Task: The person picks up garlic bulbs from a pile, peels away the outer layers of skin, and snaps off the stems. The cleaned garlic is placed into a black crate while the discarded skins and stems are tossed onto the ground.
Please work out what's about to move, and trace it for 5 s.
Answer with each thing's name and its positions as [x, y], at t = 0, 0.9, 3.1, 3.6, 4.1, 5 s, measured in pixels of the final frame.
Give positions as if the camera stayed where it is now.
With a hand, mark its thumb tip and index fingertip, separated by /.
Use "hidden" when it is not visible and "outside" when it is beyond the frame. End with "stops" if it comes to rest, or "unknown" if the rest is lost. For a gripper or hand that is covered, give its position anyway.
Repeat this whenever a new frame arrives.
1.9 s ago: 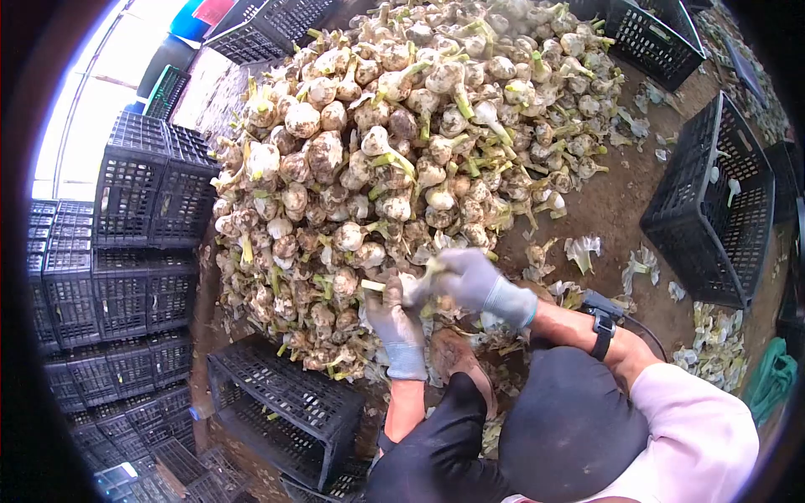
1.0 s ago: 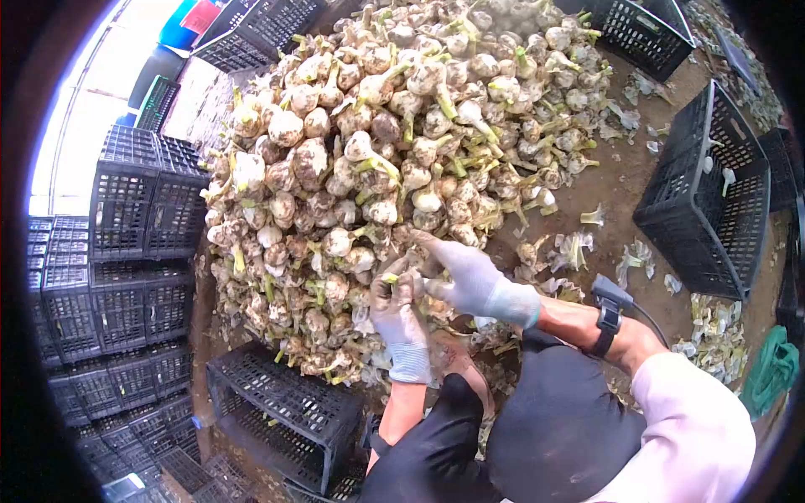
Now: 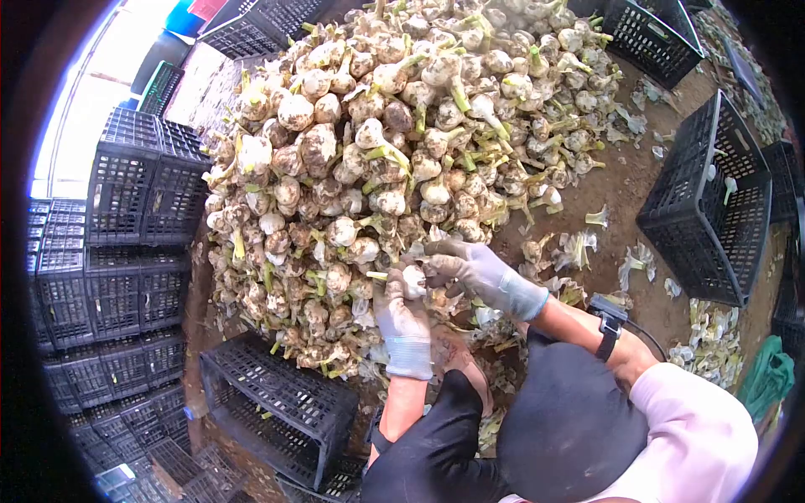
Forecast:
garlic bulb with short pale stem: [411, 280] [406, 294] [460, 295] [740, 184] [730, 179] [730, 179]
garlic bulb with thin pointed stem: hidden hidden hidden hidden [455, 276] [414, 283]
left hand: [390, 272]/[395, 263] [369, 272]/[391, 287] [386, 279]/[420, 269] [425, 270]/[434, 286] [445, 273]/[448, 245] [407, 280]/[395, 264]
right hand: [434, 262]/[426, 258] [432, 227]/[421, 236] [474, 273]/[438, 243] [629, 174]/[628, 151] [474, 246]/[456, 237] [432, 267]/[435, 278]

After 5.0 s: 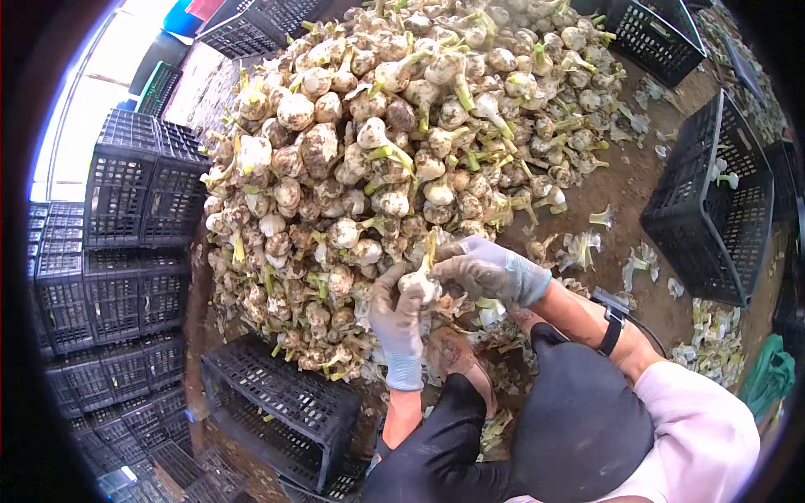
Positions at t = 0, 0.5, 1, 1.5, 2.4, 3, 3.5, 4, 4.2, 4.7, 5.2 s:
garlic bulb with thin pointed stem: [419, 287] [427, 286] [411, 275] [416, 279] [413, 300] [427, 289] [413, 295] [409, 293] [393, 304] [413, 299] [418, 295]
left hand: [412, 284]/[400, 267] [396, 275]/[424, 277] [401, 277]/[403, 262] [400, 279]/[402, 264] [381, 292]/[400, 278] [414, 275]/[414, 272] [409, 283]/[407, 282] [370, 286]/[392, 275] [354, 291]/[375, 276] [382, 279]/[403, 287] [391, 279]/[403, 280]
right hand: [437, 271]/[440, 281] [448, 273]/[442, 271] [448, 271]/[445, 277] [459, 278]/[443, 239] [620, 257]/[622, 253] [441, 280]/[436, 288] [439, 291]/[428, 280] [461, 304]/[445, 300] [452, 293]/[438, 281] [430, 284]/[431, 298] [438, 294]/[432, 293]

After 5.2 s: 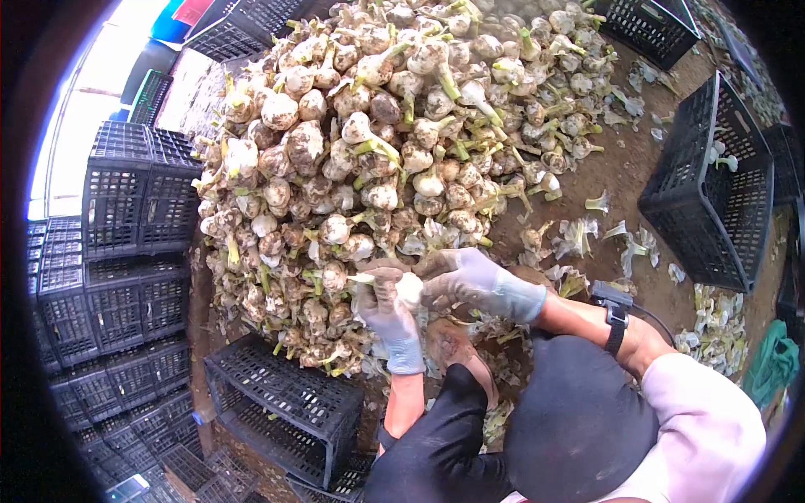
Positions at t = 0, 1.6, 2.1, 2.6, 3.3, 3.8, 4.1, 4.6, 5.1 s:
garlic bulb with thin pointed stem: [407, 289] [426, 278] [430, 274] [436, 258] [431, 254] [448, 252] [452, 232] [434, 252] hidden
left hand: [379, 274]/[393, 274] [387, 261]/[422, 261] [410, 260]/[413, 256] [448, 278]/[425, 241] [430, 270]/[426, 265] [437, 259]/[432, 252] [438, 271]/[428, 268] [439, 268]/[446, 255] [398, 357]/[392, 356]
right hand: [427, 288]/[422, 287] [413, 260]/[405, 251] [417, 253]/[407, 242] [426, 211]/[422, 208] [425, 231]/[415, 228] [440, 243]/[430, 243] [442, 223]/[433, 210] [431, 264]/[424, 245] [727, 131]/[733, 102]

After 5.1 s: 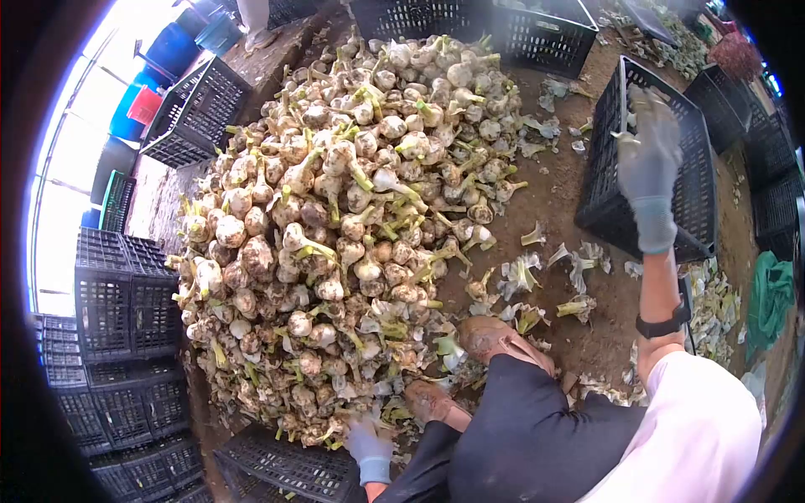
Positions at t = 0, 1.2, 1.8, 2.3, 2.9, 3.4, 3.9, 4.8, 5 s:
garlic bulb with thick pale stem: hidden [365, 334] [354, 342] [357, 338] [362, 336] [365, 346] [379, 354] [363, 350] [363, 349]
left hand: [382, 421]/[376, 422] [343, 336]/[361, 319] [353, 347]/[341, 326] [344, 343]/[344, 325] [345, 338]/[360, 326] [365, 341]/[359, 327] [347, 348]/[356, 341] [341, 349]/[346, 334] [350, 342]/[344, 332]
right hand: [620, 126]/[618, 94] [377, 312]/[366, 305] [361, 325]/[363, 331] [369, 321]/[368, 325] [376, 326]/[371, 328] [383, 333]/[374, 333] [399, 335]/[399, 333] [367, 331]/[373, 331] [366, 339]/[378, 338]

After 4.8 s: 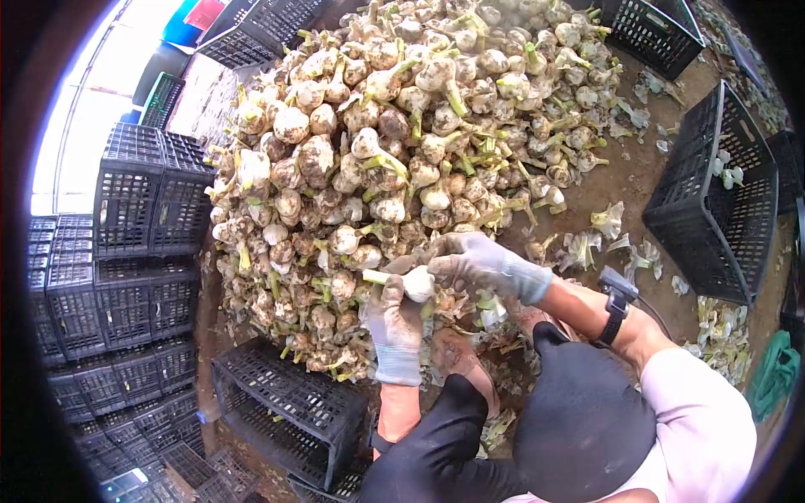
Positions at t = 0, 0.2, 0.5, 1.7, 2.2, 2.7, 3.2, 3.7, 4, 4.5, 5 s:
garlic bulb with long green stem: [585, 161] [585, 161] [585, 161] [585, 161] [585, 161] [588, 169] [456, 254] [420, 265] [404, 283] [406, 294] [425, 280]
left hand: [391, 277]/[399, 262] [404, 272]/[398, 260] [400, 277]/[396, 272] [369, 280]/[386, 266] unknown
right hand: [429, 264]/[431, 266] [426, 272]/[434, 274] [412, 291]/[420, 277] [452, 285]/[437, 266] unknown

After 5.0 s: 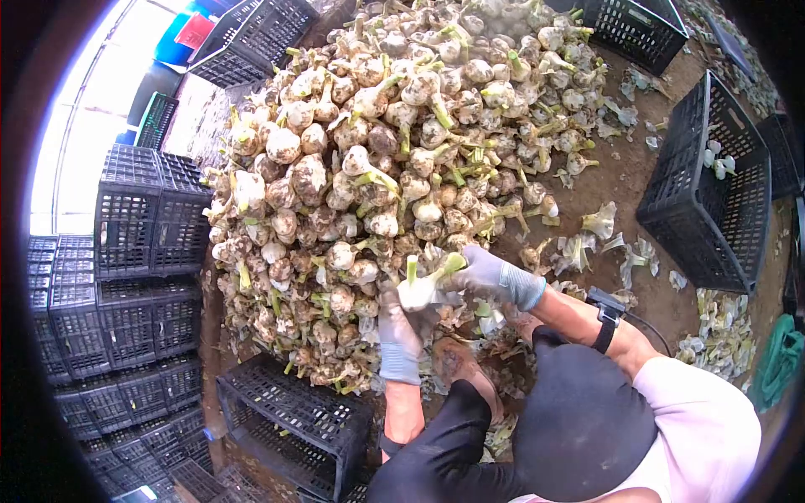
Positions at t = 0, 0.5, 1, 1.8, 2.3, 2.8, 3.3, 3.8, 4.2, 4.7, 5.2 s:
garlic bulb with long green stem: [415, 293] [416, 299] [431, 304] [426, 313] [424, 300] [438, 295] [431, 311] [307, 391] [293, 439] hidden hidden
small garlic bulb with yellow-green stem: [533, 194] [533, 194] [533, 194] [533, 194] [533, 194] [533, 194] [533, 194] [533, 194] [526, 209] [514, 232] [413, 281]
left hand: [383, 283]/[403, 276] [394, 290]/[402, 284] [414, 292]/[408, 287] [413, 296]/[415, 289] [408, 290]/[411, 288] [405, 282]/[422, 285] [386, 284]/[411, 302] [288, 382]/[288, 375] [262, 438]/[275, 428] [388, 302]/[404, 285] [421, 288]/[406, 270]
right hand: [441, 286]/[440, 287] [449, 276]/[449, 272] [498, 280]/[488, 253] [446, 299]/[444, 293] [445, 320]/[442, 301] [450, 305]/[457, 295] [451, 317]/[445, 307] [595, 290]/[596, 279] [559, 218]/[547, 208] [516, 248]/[514, 222] [425, 270]/[433, 281]

